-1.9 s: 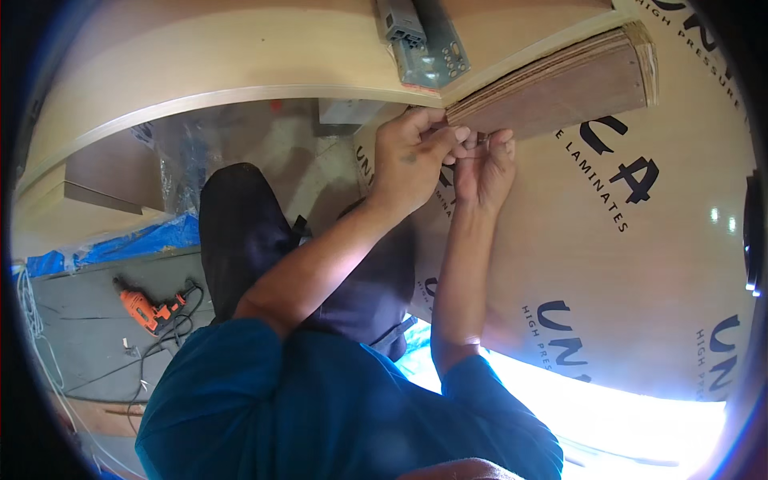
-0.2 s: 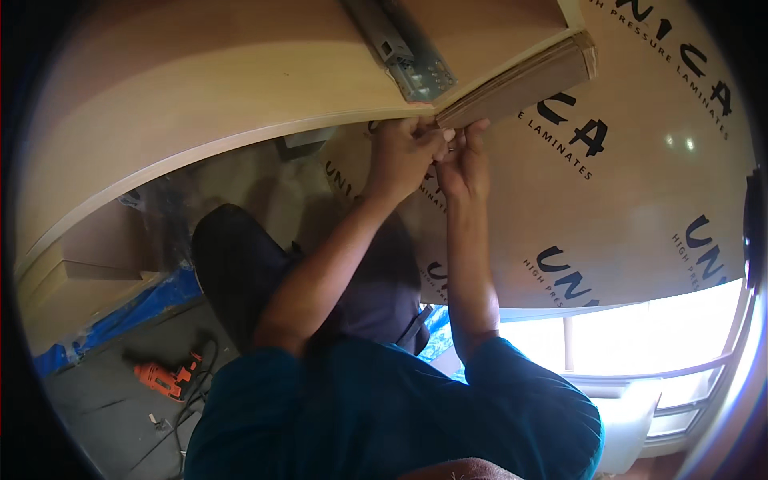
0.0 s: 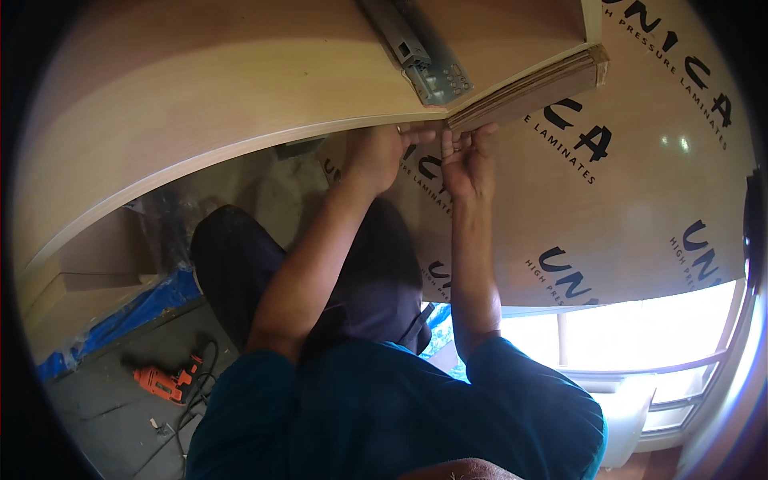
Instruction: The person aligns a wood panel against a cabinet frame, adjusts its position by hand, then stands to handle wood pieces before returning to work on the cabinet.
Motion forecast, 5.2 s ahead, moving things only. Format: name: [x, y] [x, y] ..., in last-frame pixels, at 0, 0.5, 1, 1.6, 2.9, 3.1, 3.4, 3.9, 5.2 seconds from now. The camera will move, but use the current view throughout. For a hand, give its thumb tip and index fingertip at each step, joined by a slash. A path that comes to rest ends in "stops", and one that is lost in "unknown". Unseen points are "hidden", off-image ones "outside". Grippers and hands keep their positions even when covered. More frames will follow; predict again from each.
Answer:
brown plywood panel: [528, 92] [515, 87] [507, 79] [495, 74] [473, 80] [451, 68] [497, 49] [514, 75] [520, 68]
left hand: [415, 106]/[427, 105] [371, 39]/[401, 24] [378, 30]/[411, 17] [388, 29]/[423, 19] [320, 16]/[354, 2] [328, 9]/[363, 4] [365, 6]/[396, 14] outside outside
right hand: [493, 124]/[470, 114] [480, 121]/[464, 116] [476, 118]/[455, 115] [471, 113]/[453, 110] [470, 111]/[450, 109] [469, 106]/[442, 98] [475, 101]/[451, 96] [478, 98]/[459, 98] [477, 83]/[456, 81]

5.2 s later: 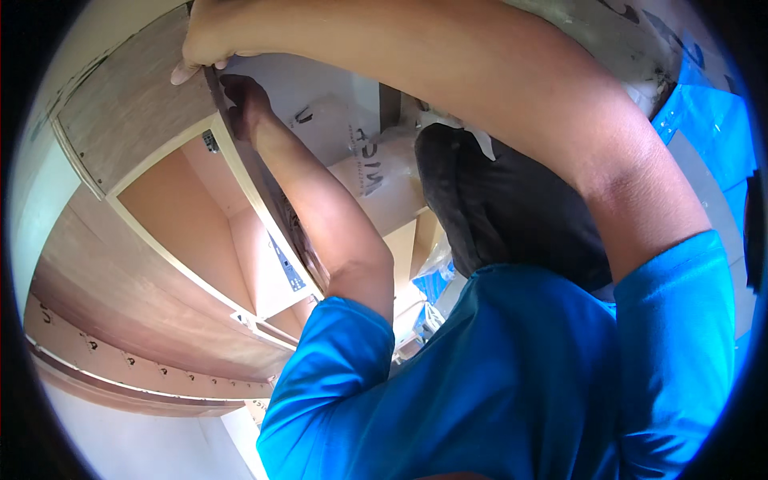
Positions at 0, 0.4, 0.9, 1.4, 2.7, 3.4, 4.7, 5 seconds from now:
brown plywood panel: [134, 106] [143, 101] [175, 36] [152, 41] [161, 21] [151, 26] [150, 41] [151, 46]
left hand: [220, 105]/[219, 90] [215, 97]/[210, 74] [210, 89]/[196, 74] unknown
right hand: [177, 77]/[201, 43] [185, 67]/[210, 38] [202, 42]/[241, 9] [201, 40]/[228, 13] [214, 23]/[235, 0] [206, 26]/[238, 0] [190, 44]/[195, 22] [187, 48]/[190, 27]

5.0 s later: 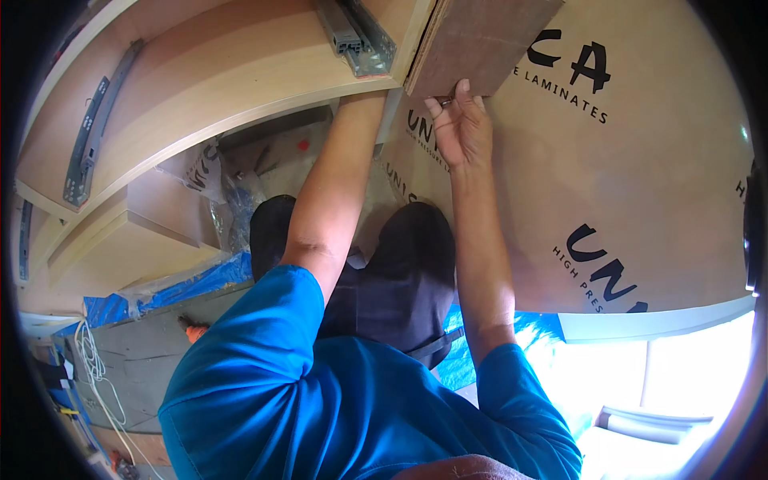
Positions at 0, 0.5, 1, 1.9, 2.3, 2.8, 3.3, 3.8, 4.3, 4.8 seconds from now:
brown plywood panel: [480, 40] [481, 37] [484, 39] [483, 42] [481, 41] [497, 38] [501, 38] [496, 34] stops
right hand: [464, 81]/[461, 63] [465, 81]/[455, 63] [467, 83]/[463, 64] [467, 82]/[458, 63] [463, 84]/[455, 64] [472, 90]/[466, 71] [478, 89]/[471, 69] [470, 90]/[468, 73] stops

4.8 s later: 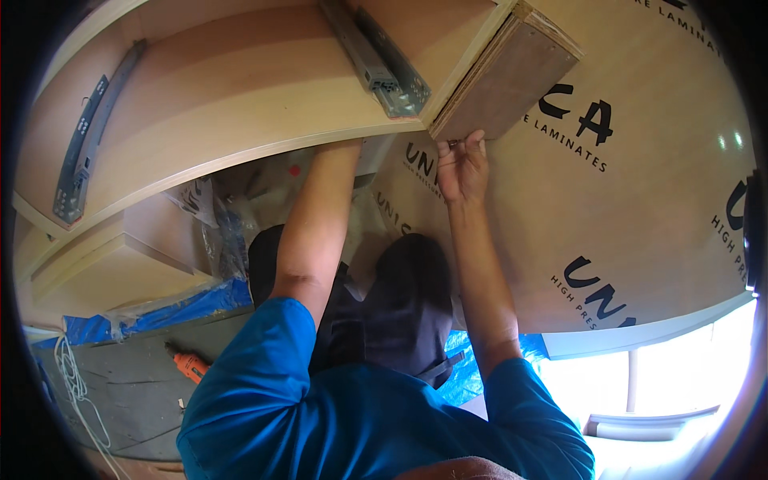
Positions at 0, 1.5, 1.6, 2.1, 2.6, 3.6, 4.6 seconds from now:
brown plywood panel: [504, 78] [471, 105] [469, 105] [487, 92] [507, 80] [520, 93] [512, 88]
left hand: [314, 60]/[345, 44] [365, 108]/[386, 107] [363, 109]/[387, 107] [383, 132]/[404, 121] [398, 141]/[412, 131] [449, 153]/[433, 137] [454, 140]/[435, 124]
right hand: [479, 129]/[474, 117] [468, 129]/[468, 119] [467, 125]/[466, 120] [467, 127]/[469, 117] [483, 130]/[471, 118] [493, 141]/[470, 126] [481, 139]/[466, 134]

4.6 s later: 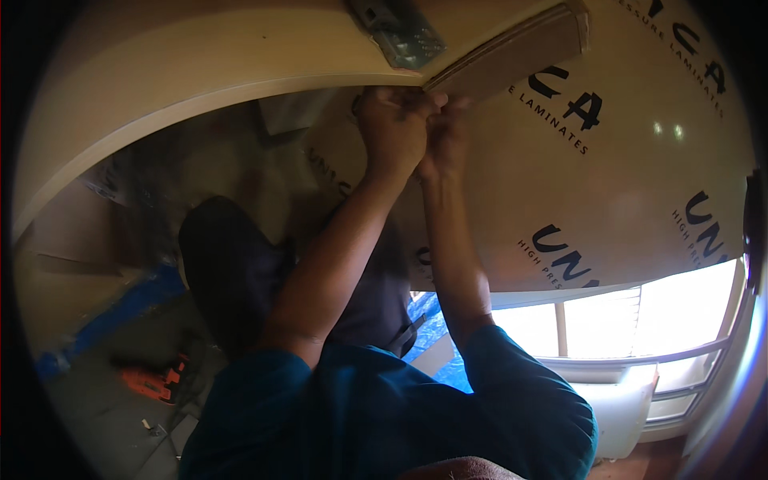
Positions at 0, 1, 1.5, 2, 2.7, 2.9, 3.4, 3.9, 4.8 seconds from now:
brown plywood panel: [506, 58] [511, 57] [511, 56] [513, 55] [511, 57] [511, 57] [508, 57] [502, 59] [471, 64]
left hand: [437, 99]/[418, 79] [428, 116]/[435, 87] [411, 112]/[428, 92] [402, 110]/[425, 93] [400, 109]/[424, 94] [402, 112]/[424, 96] [417, 121]/[438, 99] [394, 109]/[426, 89] [442, 135]/[441, 107]
right hand: [458, 101]/[442, 93] [440, 107]/[434, 103] [454, 96]/[432, 94] [456, 96]/[430, 97] [462, 94]/[433, 95] [456, 92]/[429, 92] [449, 103]/[438, 101] [441, 98]/[434, 101] [436, 91]/[424, 97]

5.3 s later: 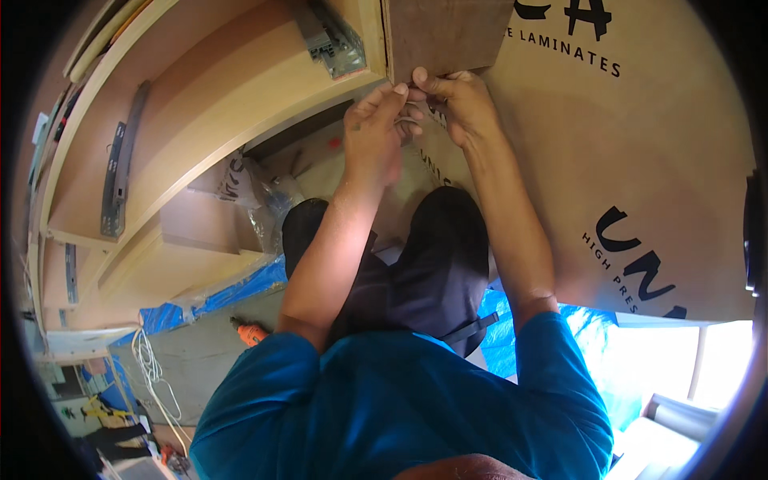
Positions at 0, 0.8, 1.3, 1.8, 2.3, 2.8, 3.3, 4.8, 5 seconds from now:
brown plywood panel: [446, 29] [435, 22] [453, 4] [445, 21] [427, 20] [444, 9] [464, 6] outside outside
left hand: [400, 90]/[413, 86] [306, 87]/[369, 77] [217, 147]/[255, 111] [398, 97]/[399, 84] [395, 78]/[400, 78] [405, 76]/[411, 77] [373, 93]/[404, 76] [380, 121]/[399, 76] [379, 124]/[403, 78]
right hand: [416, 72]/[417, 82] [408, 72]/[411, 62] [416, 74]/[419, 64] [419, 71]/[423, 59] [455, 59]/[441, 72] [426, 56]/[421, 74] [440, 54]/[430, 71] [469, 53]/[445, 56] [480, 52]/[450, 58]

